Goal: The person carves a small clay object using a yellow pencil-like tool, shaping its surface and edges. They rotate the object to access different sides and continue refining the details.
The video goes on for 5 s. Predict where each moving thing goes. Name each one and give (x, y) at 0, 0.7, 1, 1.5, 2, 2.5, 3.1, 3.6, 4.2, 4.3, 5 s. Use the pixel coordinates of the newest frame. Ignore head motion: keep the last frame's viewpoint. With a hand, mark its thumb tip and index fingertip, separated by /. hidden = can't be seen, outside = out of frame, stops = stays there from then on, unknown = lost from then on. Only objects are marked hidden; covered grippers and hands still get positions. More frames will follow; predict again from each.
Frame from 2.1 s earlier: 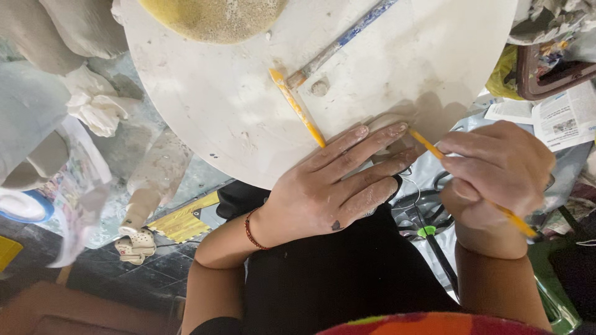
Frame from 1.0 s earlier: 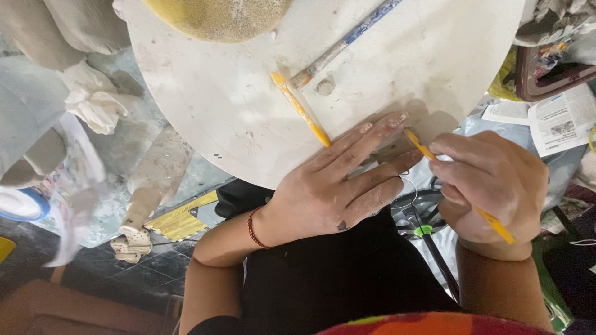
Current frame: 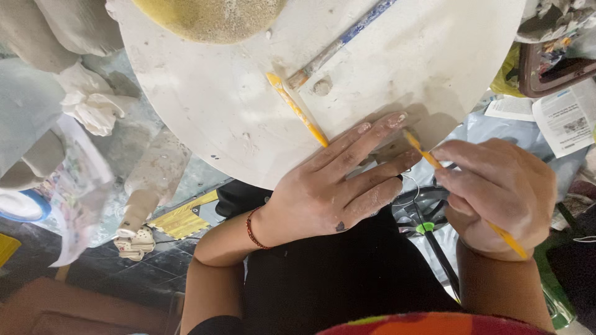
yellow sculpting tool: (465, 194) (510, 160) (487, 154) (460, 163) (461, 170) (446, 185) (452, 188) (454, 165) (456, 163) (448, 159) (470, 146)
small round grey clay piece: (393, 145) (380, 143) (366, 150) stops
left hand: (389, 187)/(395, 176) (349, 188)/(337, 173) (321, 175)/(315, 163) (309, 163)/(303, 145) (313, 156)/(314, 148) (318, 158)/(319, 148) (319, 164)/(320, 152) (317, 158)/(321, 149) (314, 161)/(319, 148) (318, 165)/(321, 148) (338, 164)/(340, 137)
right hand: (435, 178)/(449, 180) (540, 164)/(529, 142) (500, 154)/(501, 135) (471, 161)/(486, 148) (449, 160)/(455, 144) (429, 193)/(429, 180) (422, 189)/(420, 172) (468, 164)/(484, 148) (459, 158)/(489, 142) (460, 156)/(479, 142) (476, 142)/(486, 126)

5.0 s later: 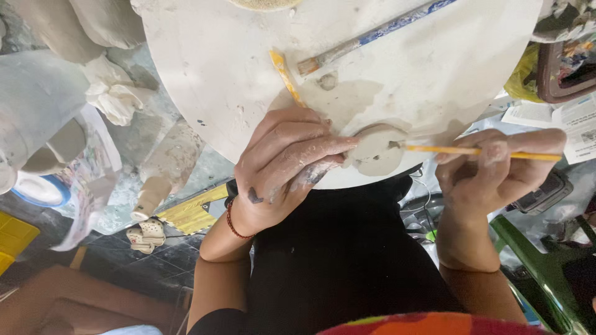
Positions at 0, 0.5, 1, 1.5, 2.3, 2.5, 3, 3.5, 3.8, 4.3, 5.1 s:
yellow sculpting tool: (482, 153) (476, 152) (454, 180) (474, 166) (445, 170) (440, 164) (463, 156) (454, 164) (442, 165) (464, 160) (442, 144)
small round grey clay piece: (376, 152) (375, 151) (375, 151) (375, 151) (374, 152) (373, 152) (366, 154) (357, 154) (349, 152) (341, 162) hidden
left hand: (346, 165)/(349, 138) (327, 161)/(319, 154) (335, 164)/(320, 156) (339, 186)/(324, 159) (347, 165)/(350, 137) (351, 171)/(350, 143) (342, 157)/(350, 140) (349, 155)/(352, 133) (344, 154)/(350, 135) (347, 154)/(362, 135) (350, 171)/(373, 159)
right hand: (488, 148)/(499, 132) (487, 147)/(488, 138) (458, 175)/(466, 160) (472, 168)/(479, 151) (455, 170)/(461, 158) (446, 155)/(450, 143) (465, 139)/(469, 130) (452, 160)/(464, 148) (442, 160)/(447, 152) (472, 144)/(483, 136) (473, 133)/(448, 135)

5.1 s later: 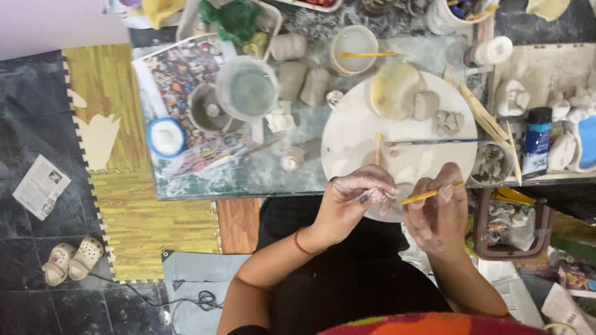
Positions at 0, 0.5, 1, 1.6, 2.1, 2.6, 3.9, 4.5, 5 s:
yellow sculpting tool: (432, 193) (452, 201) (519, 276) outside (557, 318) outside outside outside outside
left hand: (381, 196)/(394, 193) (396, 202)/(415, 195) (459, 317)/(476, 286) outside (462, 332)/(466, 316) outside/(461, 327) outside outside/(475, 322) outside/(468, 334)
right hand: (448, 187)/(436, 188) (480, 200)/(468, 197) (563, 283)/(538, 272) outside/(591, 331) outside/(583, 304) outside outside outside outside

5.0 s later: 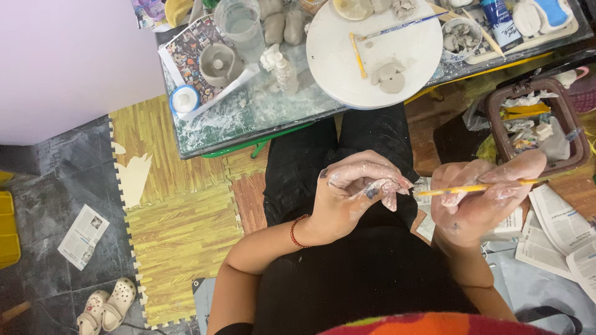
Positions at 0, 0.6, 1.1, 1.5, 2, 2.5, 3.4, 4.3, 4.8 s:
yellow sculpting tool: (478, 187) (461, 182) (462, 168) (469, 163) (477, 179) (475, 175) (464, 172) (485, 176) (497, 176)
left hand: (392, 187)/(400, 182) (384, 171)/(403, 164) (387, 171)/(402, 159) (394, 166)/(409, 161) (391, 161)/(408, 151) (393, 163)/(411, 167) (393, 182)/(403, 167) (381, 181)/(391, 175) (384, 199)/(392, 184)
right hand: (499, 186)/(496, 176) (493, 178)/(484, 175) (489, 159)/(480, 168) (492, 155)/(491, 161) (500, 172)/(503, 165) (503, 171)/(499, 163) (493, 160)/(485, 165) (520, 175)/(509, 171) (493, 172)/(536, 178)

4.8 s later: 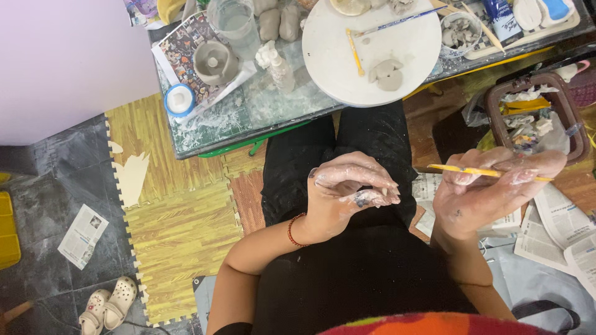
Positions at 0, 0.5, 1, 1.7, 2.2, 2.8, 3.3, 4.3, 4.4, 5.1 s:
yellow sculpting tool: (490, 173) (487, 169) (476, 210) (464, 198) (436, 215) (505, 216) (521, 216) (516, 202) (517, 201) (505, 184)
small round grey clay piece: (386, 75) (386, 75) (386, 75) (386, 75) (386, 75) (386, 75) (386, 75) (402, 75) (404, 73) (456, 101)
left hand: (379, 198)/(387, 184) (380, 194)/(391, 190) (390, 205)/(396, 192) (387, 202)/(391, 193) (384, 191)/(387, 180) (359, 95)/(361, 85) (350, 87)/(364, 73) (389, 100)/(389, 33) (391, 97)/(381, 31) (379, 117)/(438, 120)
right hand: (486, 169)/(526, 173) (509, 162)/(498, 162) (498, 208)/(511, 199) (480, 195)/(491, 191) (465, 231)/(471, 202) (533, 241)/(488, 199) (506, 214)/(483, 199) (518, 204)/(490, 181) (528, 202)/(513, 176) (527, 194)/(516, 172)

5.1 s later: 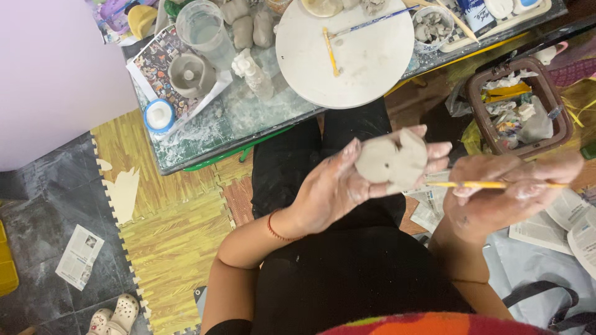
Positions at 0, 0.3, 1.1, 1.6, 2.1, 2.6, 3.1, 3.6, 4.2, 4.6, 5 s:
yellow sculpting tool: (497, 185) (483, 204) (472, 206) (483, 220) (487, 215) (465, 207) (477, 198) (459, 191) (463, 122) (366, 79) (364, 85)
small round grey clay piece: (392, 162) (393, 146) (384, 142) (383, 143) (381, 145) (374, 142) (370, 142) (361, 143) (299, 133) (253, 118) (258, 116)
left hand: (357, 135)/(419, 131) (357, 158)/(415, 139) (360, 160)/(408, 141) (358, 162)/(407, 144) (359, 162)/(407, 147) (355, 162)/(404, 147) (356, 160)/(403, 143) (352, 158)/(399, 136) (288, 129)/(325, 106) (253, 122)/(272, 96) (261, 123)/(282, 98)
right hand: (520, 194)/(507, 173) (513, 219)/(488, 203) (500, 203)/(514, 200) (531, 223)/(486, 202) (528, 221)/(477, 205) (512, 230)/(451, 208) (540, 207)/(482, 184) (517, 204)/(495, 187) (489, 106)/(501, 99) (364, 69)/(371, 72) (357, 79)/(363, 80)

